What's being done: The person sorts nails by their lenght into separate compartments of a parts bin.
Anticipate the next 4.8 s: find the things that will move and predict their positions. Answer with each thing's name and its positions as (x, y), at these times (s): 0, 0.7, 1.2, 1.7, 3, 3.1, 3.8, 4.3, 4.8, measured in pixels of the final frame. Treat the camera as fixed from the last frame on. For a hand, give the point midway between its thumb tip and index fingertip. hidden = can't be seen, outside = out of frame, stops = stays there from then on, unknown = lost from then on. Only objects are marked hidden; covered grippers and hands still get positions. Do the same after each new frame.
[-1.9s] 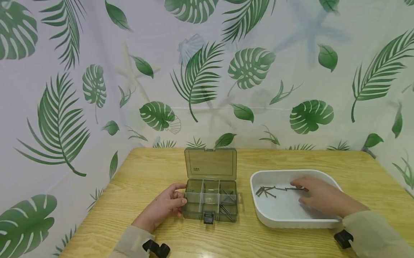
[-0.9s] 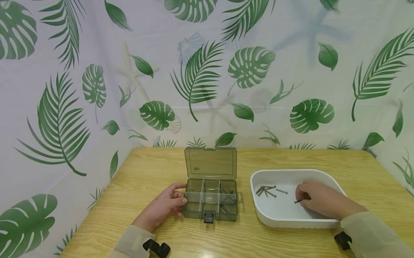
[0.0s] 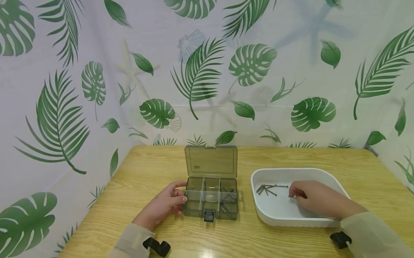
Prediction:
long dark nail: (294, 197) (264, 188) (242, 184) (228, 180) hidden hidden hidden hidden hidden
dark nail: (282, 186) (282, 186) (282, 186) (282, 186) hidden hidden hidden (285, 189) (287, 200)
right hand: (292, 193) (264, 183) (245, 178) (232, 176) (252, 176) (257, 177) (275, 187) (282, 190) (286, 195)

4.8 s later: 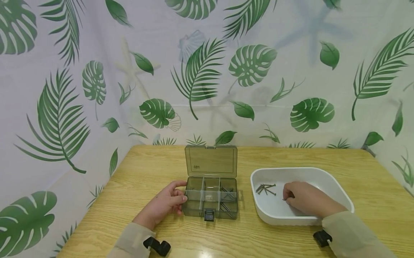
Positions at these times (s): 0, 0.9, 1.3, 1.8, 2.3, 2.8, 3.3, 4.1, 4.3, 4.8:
dark nail: (286, 200) (277, 187) (258, 189) (234, 194) (213, 196) hidden hidden hidden hidden hidden
right hand: (285, 195) (276, 183) (257, 185) (237, 189) (217, 190) (214, 188) (229, 184) (270, 184) (273, 186) (278, 191)

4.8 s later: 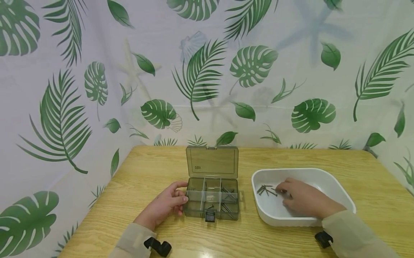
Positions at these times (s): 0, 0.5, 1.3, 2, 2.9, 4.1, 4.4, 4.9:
dark nail: (274, 189) (283, 202) (270, 192) (236, 193) (210, 202) hidden hidden hidden
short dark nail: (268, 186) (268, 186) (268, 186) (268, 186) (268, 186) (268, 186) (272, 188) (279, 192)
right hand: (279, 192) (286, 195) (269, 187) (240, 188) (215, 193) (270, 183) (269, 186) (278, 191)

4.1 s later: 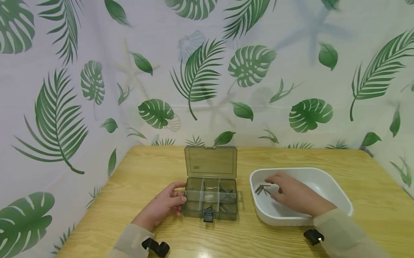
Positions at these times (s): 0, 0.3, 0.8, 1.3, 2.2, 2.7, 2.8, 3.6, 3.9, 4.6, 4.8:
short dark nail: (267, 186) (271, 188) (277, 192) (278, 198) (243, 185) (218, 182) (217, 182) hidden hidden hidden hidden
right hand: (268, 183) (267, 186) (276, 191) (278, 191) (246, 181) (223, 179) (222, 178) (236, 177) (254, 177) (271, 192) (270, 193)

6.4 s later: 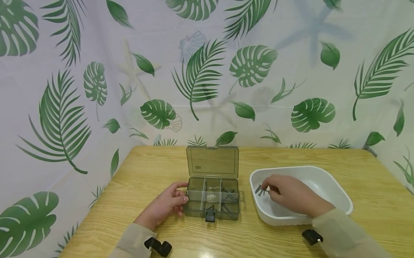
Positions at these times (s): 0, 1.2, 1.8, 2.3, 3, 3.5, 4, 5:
long dark nail: (266, 191) (203, 193) (198, 201) (195, 207) stops
dark nail: (267, 191) (267, 191) (267, 191) (267, 191) (267, 191) (267, 191) (277, 205) (265, 191)
right hand: (267, 185) (210, 188) (204, 187) (228, 182) (275, 182) (270, 190) (280, 197) (266, 184)

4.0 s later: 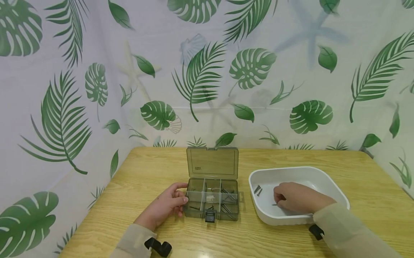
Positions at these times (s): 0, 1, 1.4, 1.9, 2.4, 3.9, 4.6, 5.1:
dark nail: (276, 205) (264, 191) (248, 191) (222, 195) (205, 196) hidden hidden hidden
right hand: (279, 198) (265, 184) (250, 184) (226, 189) (210, 190) (234, 184) (262, 184) (264, 191)

